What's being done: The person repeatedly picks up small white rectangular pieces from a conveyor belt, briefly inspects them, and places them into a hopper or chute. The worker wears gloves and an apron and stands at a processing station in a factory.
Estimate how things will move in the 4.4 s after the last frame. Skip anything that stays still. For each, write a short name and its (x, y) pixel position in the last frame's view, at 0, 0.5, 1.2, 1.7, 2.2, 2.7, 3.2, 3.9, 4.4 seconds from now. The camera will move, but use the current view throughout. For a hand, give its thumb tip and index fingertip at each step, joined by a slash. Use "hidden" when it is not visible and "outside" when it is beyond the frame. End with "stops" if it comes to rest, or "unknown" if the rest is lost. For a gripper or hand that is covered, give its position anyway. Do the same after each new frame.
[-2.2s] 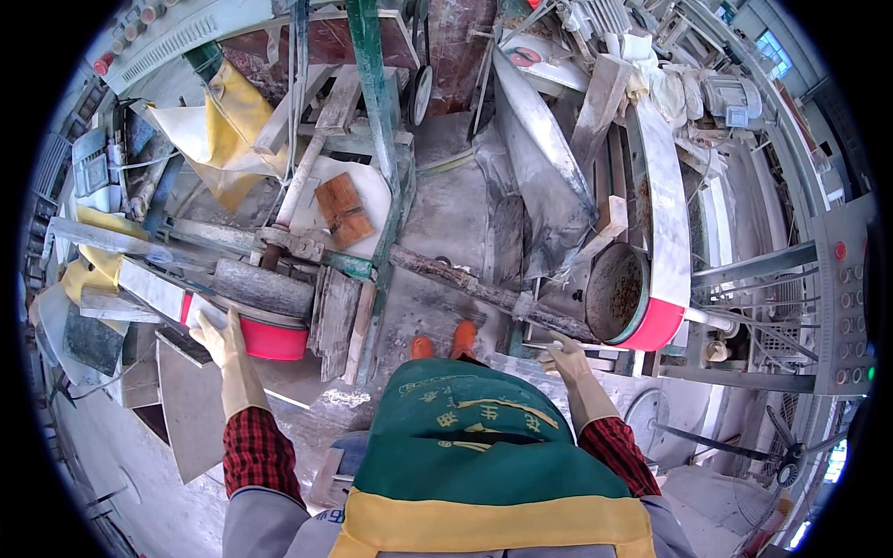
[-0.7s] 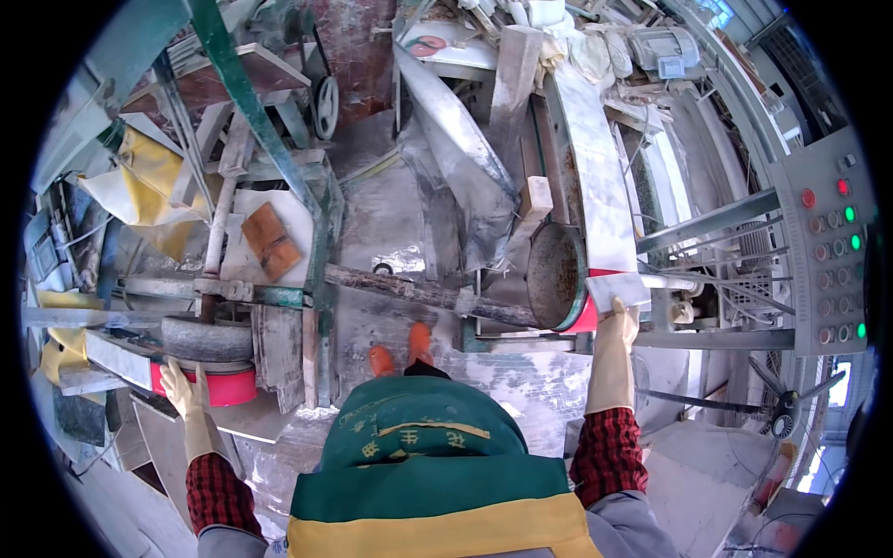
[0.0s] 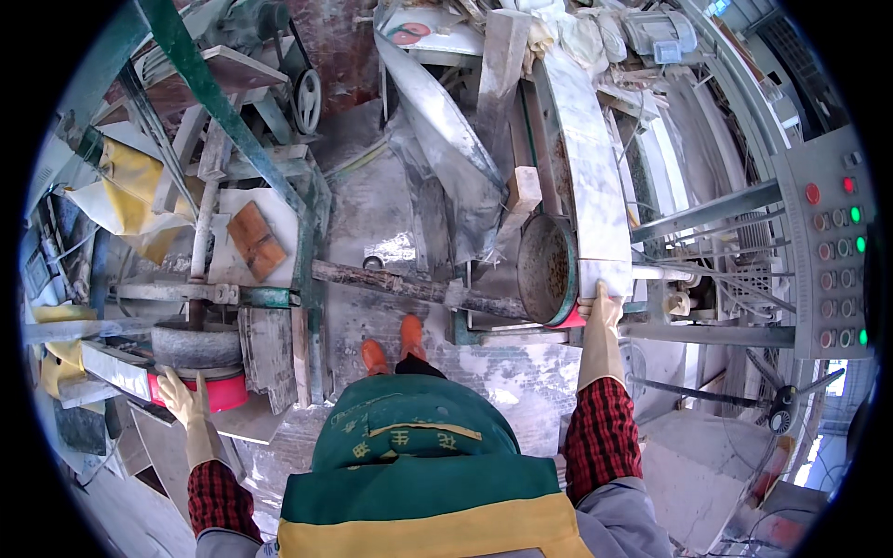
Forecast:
small white marble tile: (606, 279) (605, 271) (607, 237) hidden hidden hidden hidden hidden hidden
left hand: (196, 377)/(164, 367) (203, 378)/(170, 367) (162, 374)/(139, 376) (154, 369)/(138, 375) (151, 375)/(140, 375) (131, 396)/(124, 407) (130, 411)/(125, 424) (141, 401)/(133, 417) (146, 401)/(135, 418)
right hand: (599, 281)/(606, 288) (601, 288)/(619, 288) (591, 231)/(605, 212) (595, 218)/(603, 196) (592, 212)/(603, 193) (595, 213)/(605, 195) (596, 228)/(609, 203) (588, 232)/(605, 199) (593, 222)/(601, 193)

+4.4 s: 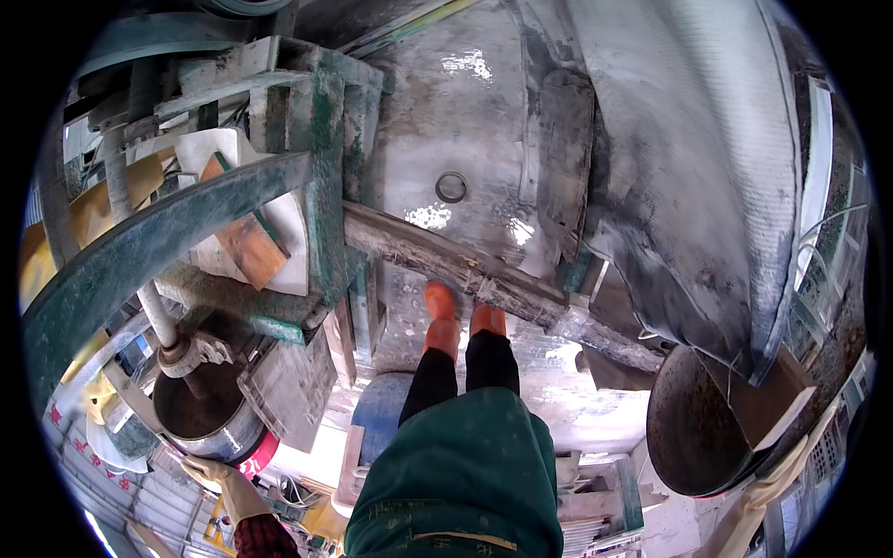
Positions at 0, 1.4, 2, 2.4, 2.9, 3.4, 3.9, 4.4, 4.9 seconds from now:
small white marble tile: hidden hidden hidden hidden hidden (212, 456) (221, 459) (236, 495) outside
left hand: (184, 456)/(179, 461) (210, 431)/(188, 440) (222, 440)/(196, 442) (230, 437)/(200, 440) (237, 442)/(206, 447) (244, 443)/(213, 449) (252, 447)/(220, 453) (263, 485)/(232, 488) outside
right hand: (782, 457)/(822, 415) (822, 392)/(848, 374) (822, 378)/(851, 360) (827, 375)/(853, 358) (828, 368)/(856, 350) (834, 366)/(860, 347) (836, 353)/(862, 334) unknown

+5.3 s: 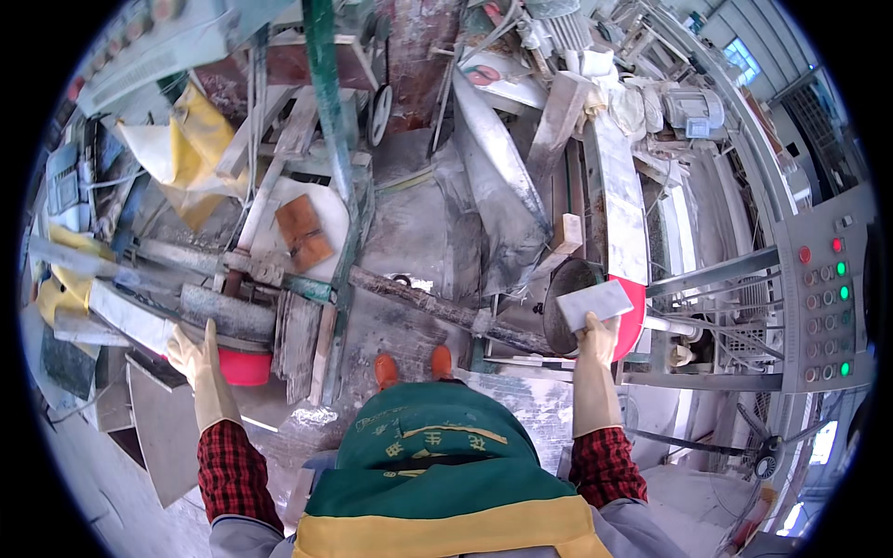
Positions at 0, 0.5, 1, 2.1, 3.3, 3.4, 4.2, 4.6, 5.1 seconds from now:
small white marble tile: (594, 304) (649, 287) (650, 269) (650, 269) (650, 269) (650, 269) hidden hidden hidden
small white marble tile: (181, 339) (188, 352) (230, 290) (627, 321) (627, 307) (627, 303) (636, 297) stops
small white marble tile: hidden hidden hidden hidden hidden hidden (173, 336) (179, 333) (205, 344)
left hand: (212, 323)/(175, 319) (214, 349)/(179, 343) (257, 305)/(225, 279) (207, 298)/(178, 282) (178, 321)/(147, 332) (180, 320)/(149, 331) (191, 326)/(163, 328) (198, 327)/(169, 327) (232, 354)/(192, 335)
right hand: (589, 314)/(611, 300) (621, 303)/(634, 302) (617, 294)/(623, 304) (616, 331)/(639, 327) (619, 329)/(632, 335) (614, 335)/(629, 338) (529, 347)/(544, 337) (527, 373)/(537, 363) (508, 362)/(514, 351)

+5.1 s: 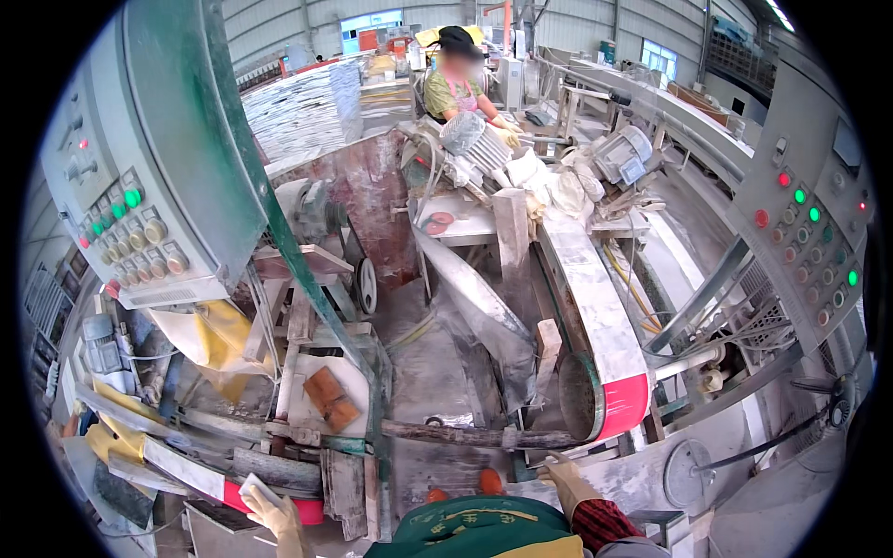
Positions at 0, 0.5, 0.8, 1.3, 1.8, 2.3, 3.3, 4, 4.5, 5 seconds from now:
small white marble tile: (261, 494) (409, 443) (500, 409) (625, 388) (630, 382) (627, 379) (623, 367) stops
left hand: (287, 501)/(248, 486) (421, 464)/(400, 428) (384, 454)/(375, 417) (261, 484)/(235, 474) (265, 489)/(237, 476) (249, 475)/(222, 469) (244, 477)/(219, 478) (249, 480)/(224, 480) (253, 483)/(226, 481) (257, 484)/(229, 483)
right hand: (543, 462)/(548, 451) (428, 448)/(428, 431) (504, 416)/(512, 390) (622, 401)/(646, 389) (622, 391)/(645, 385) (619, 389)/(640, 393) (545, 449)/(550, 434) (549, 473)/(551, 461) (540, 473)/(544, 460) (540, 473)/(541, 462)

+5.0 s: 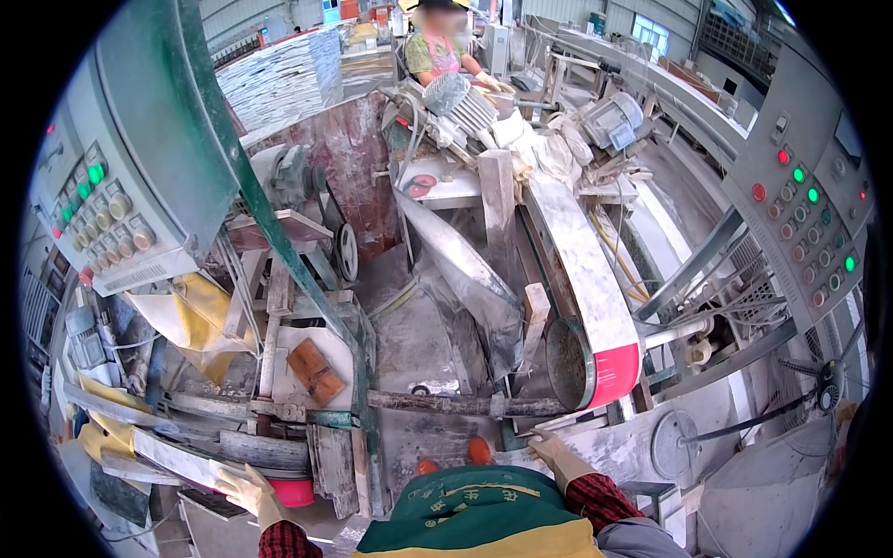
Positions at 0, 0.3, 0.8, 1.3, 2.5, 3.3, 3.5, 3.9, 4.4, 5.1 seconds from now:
small white marble tile: hidden (231, 476) (240, 477) (361, 409) (617, 346) (615, 335) stops
left hand: (245, 469)/(218, 470) (248, 471)/(221, 473) (260, 476)/(228, 473) (381, 437)/(351, 392) (248, 476)/(215, 464) (228, 461)/(203, 467) (230, 459)/(207, 463) (253, 464)/(227, 465) (239, 483)/(206, 480) (203, 452)/(193, 455)
right hand: (528, 443)/(529, 430) (528, 444)/(529, 431) (525, 445)/(527, 433) (441, 412)/(438, 396) (604, 362)/(630, 360) (592, 430)/(605, 420) (575, 442)/(582, 431) (543, 423)/(546, 408) (539, 431)/(542, 419) (528, 439)/(533, 423)

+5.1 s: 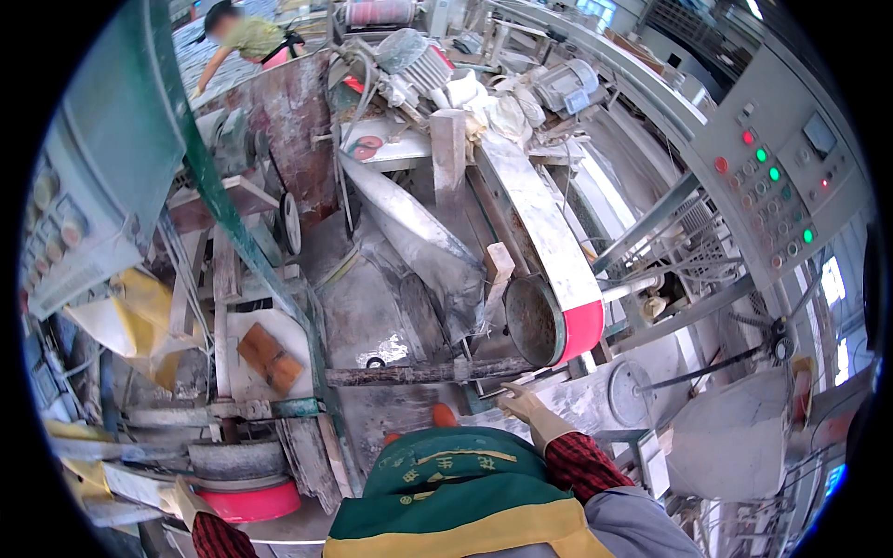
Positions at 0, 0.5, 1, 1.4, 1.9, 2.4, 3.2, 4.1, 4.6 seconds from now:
small white marble tile: (202, 504) (201, 498) (460, 337) (557, 360) (594, 465) (568, 525) hidden hidden hidden
left hand: (177, 475)/(167, 480) (205, 486)/(195, 479) (460, 384)/(471, 332) (539, 380)/(548, 363) (467, 391)/(476, 367) (309, 382)/(303, 370) (208, 424)/(184, 407) (229, 478)/(202, 485) (233, 480)/(204, 483)
right hand: (501, 400)/(501, 384) (462, 403)/(460, 386) (459, 345)/(453, 334) (571, 364)/(565, 352) (579, 459)/(600, 459) (555, 515)/(581, 534) (572, 456)/(578, 443) (520, 363)/(517, 354) (528, 373)/(524, 366)

